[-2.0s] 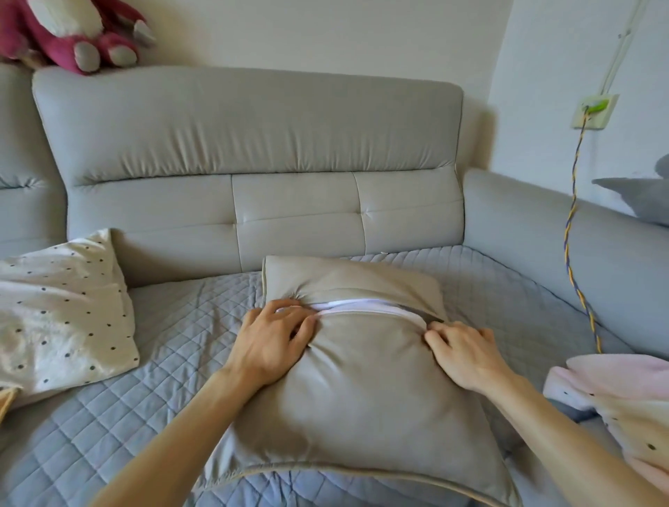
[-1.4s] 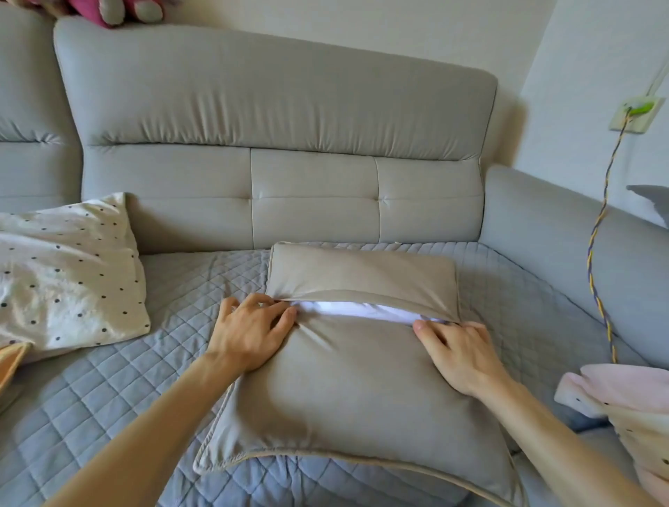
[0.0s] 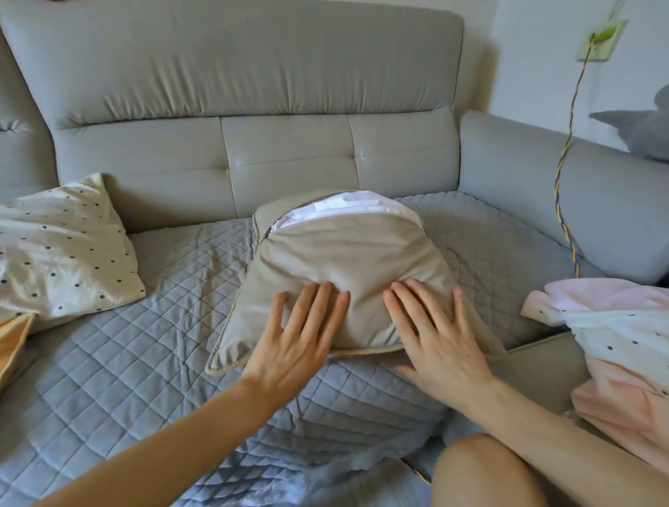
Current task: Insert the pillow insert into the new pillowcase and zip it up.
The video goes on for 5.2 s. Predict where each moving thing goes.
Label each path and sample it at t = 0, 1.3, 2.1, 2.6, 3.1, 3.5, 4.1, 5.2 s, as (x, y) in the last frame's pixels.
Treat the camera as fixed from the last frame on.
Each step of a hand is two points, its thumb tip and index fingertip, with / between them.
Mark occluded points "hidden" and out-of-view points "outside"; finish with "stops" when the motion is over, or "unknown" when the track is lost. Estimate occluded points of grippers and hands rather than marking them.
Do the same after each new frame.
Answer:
beige zippered cushion with white insert: (350, 277) (353, 271) (358, 285) (348, 266) (351, 269) (347, 264) (347, 275) (339, 289)
left hand: (313, 348)/(332, 288) (294, 319)/(309, 301) (289, 196)/(270, 206) (280, 219)/(272, 224) (273, 163)/(287, 197) (257, 164)/(247, 173) (359, 240)/(351, 223) (310, 254)/(302, 276)
right hand: (398, 360)/(396, 292) (443, 323)/(421, 298) (426, 193)/(431, 208) (380, 204)/(389, 203) (384, 169)/(392, 188) (399, 151)/(413, 174) (370, 233)/(353, 222) (364, 249)/(372, 272)

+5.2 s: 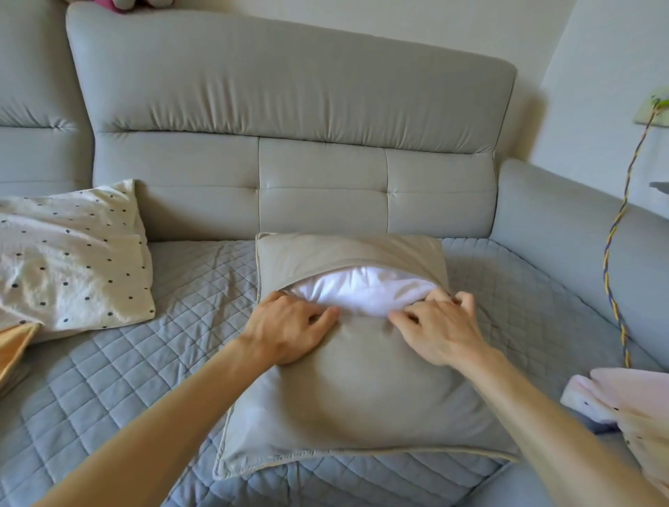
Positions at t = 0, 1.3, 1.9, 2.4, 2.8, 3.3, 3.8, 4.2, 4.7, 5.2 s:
beige zippered cushion with white insert: (361, 345) (335, 328) (341, 328) (335, 326) (331, 324) (330, 325) (327, 326) (326, 326) (341, 323) (359, 336)
left hand: (336, 306)/(322, 325) (269, 288)/(270, 295) (276, 293)/(279, 297) (268, 288)/(278, 276) (274, 276)/(279, 278) (276, 280)/(282, 285) (278, 273)/(283, 280) (275, 269)/(274, 279) (272, 282)/(272, 289) (313, 257)/(315, 262)
right hand: (395, 306)/(399, 331) (278, 301)/(284, 291) (288, 305)/(303, 298) (273, 293)/(290, 277) (275, 292)/(287, 278) (275, 295)/(286, 282) (281, 268)/(298, 277) (303, 253)/(311, 266) (342, 260)/(349, 274) (351, 256)/(355, 268)

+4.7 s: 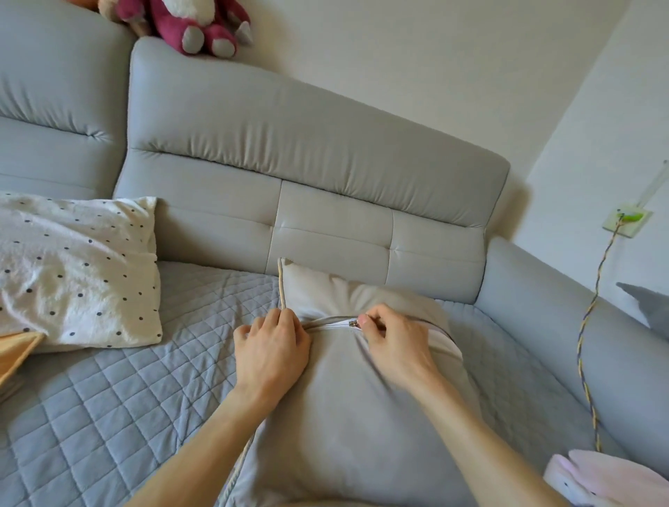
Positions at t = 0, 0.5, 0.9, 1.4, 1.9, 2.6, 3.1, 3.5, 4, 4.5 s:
beige zippered cushion with white insert: (355, 376) (373, 391) (371, 391) (370, 391) (388, 398) (393, 400) (383, 404) (382, 388) (366, 414) (345, 405)
left hand: (294, 326)/(292, 332) (338, 308)/(337, 312) (335, 305)/(333, 309) (293, 315)/(297, 312) (423, 346)/(412, 351) (419, 351)/(417, 351) (423, 406)/(425, 364) (344, 309)/(312, 325) (342, 295)/(324, 269) (348, 336)/(337, 322)
right hand: (365, 315)/(370, 329) (374, 313)/(376, 325) (402, 312)/(400, 322) (445, 324)/(444, 332) (455, 351)/(457, 361) (479, 373)/(473, 380) (431, 321)/(443, 335) (429, 336)/(436, 334) (421, 329)/(440, 307) (368, 342)/(356, 343)

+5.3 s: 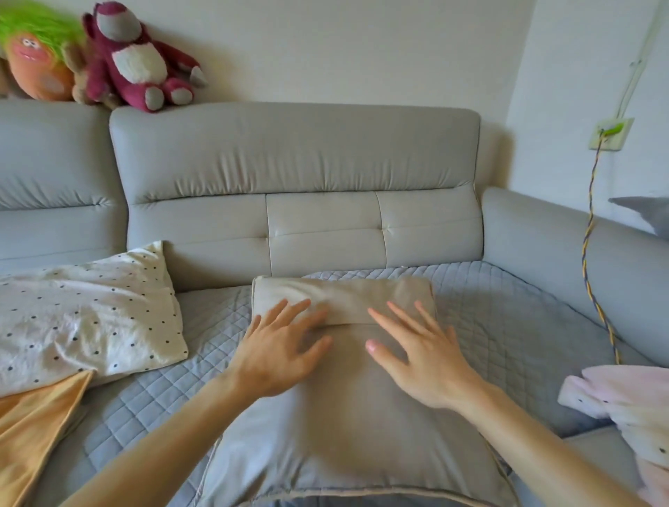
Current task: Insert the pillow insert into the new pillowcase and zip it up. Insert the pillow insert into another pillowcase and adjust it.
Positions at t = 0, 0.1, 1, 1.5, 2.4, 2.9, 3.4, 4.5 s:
beige zippered cushion with white insert: (350, 385) (348, 383) (347, 393) (350, 387) (478, 266) (463, 249) (462, 244) hidden
left hand: (330, 338)/(326, 304) (331, 362)/(325, 323) (301, 367)/(265, 330) (313, 377)/(263, 329) (457, 262)/(420, 238) (455, 243)/(426, 230) (457, 264)/(430, 240) (130, 393)/(131, 383)
right hand: (369, 340)/(370, 305) (362, 369)/(362, 328) (413, 361)/(430, 349) (403, 386)/(424, 350) (523, 269)/(547, 254) (506, 242)/(516, 232) (465, 269)/(479, 249) (188, 342)/(178, 326)

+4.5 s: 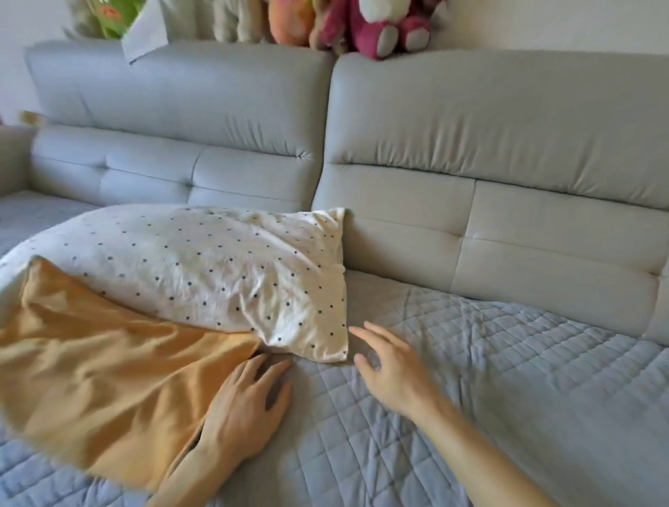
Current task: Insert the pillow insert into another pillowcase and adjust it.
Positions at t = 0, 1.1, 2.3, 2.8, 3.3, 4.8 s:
pillow in white polka-dot pillowcase: (193, 267) (300, 280) (449, 386) (565, 444) outside (630, 352)
left hand: (287, 383)/(289, 366) (382, 279)/(326, 258) (521, 446)/(405, 365) (513, 437)/(457, 367) (603, 395)/(561, 339) (543, 335)/(511, 308)
right hand: (356, 351)/(349, 324) (595, 390)/(598, 378) (537, 390)/(552, 365) outside outside outside

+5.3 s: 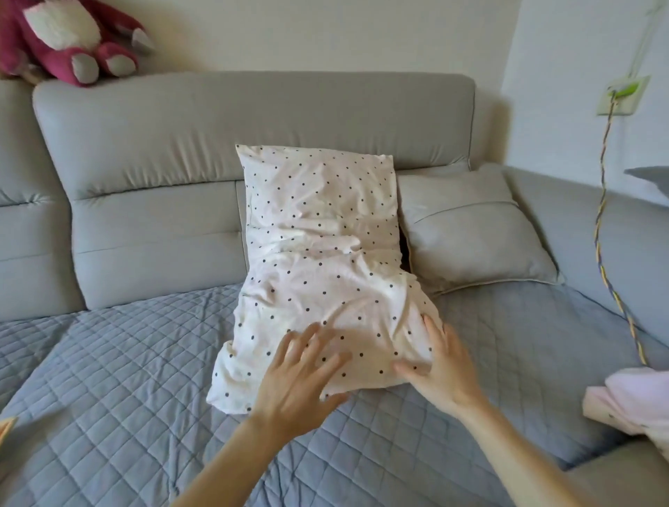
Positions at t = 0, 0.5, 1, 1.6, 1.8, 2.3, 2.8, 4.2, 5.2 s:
pillow in white polka-dot pillowcase: (322, 270) (325, 271) (331, 268) (336, 265) (333, 264) (332, 266) (339, 265) (316, 276) (323, 288)
left hand: (348, 396)/(345, 355) (331, 362)/(327, 365) (318, 290)/(322, 289) (415, 312)/(411, 308) (417, 310)/(412, 303) (428, 350)/(419, 311) (420, 325)/(418, 324) (228, 384)/(258, 332) (235, 372)/(261, 344)
right hand: (392, 362)/(425, 313) (437, 356)/(440, 360) (434, 331)/(435, 333) (421, 325)/(419, 315) (405, 318)/(423, 308) (453, 354)/(437, 346) (453, 349)/(440, 327) (286, 367)/(273, 356) (307, 409)/(305, 362)

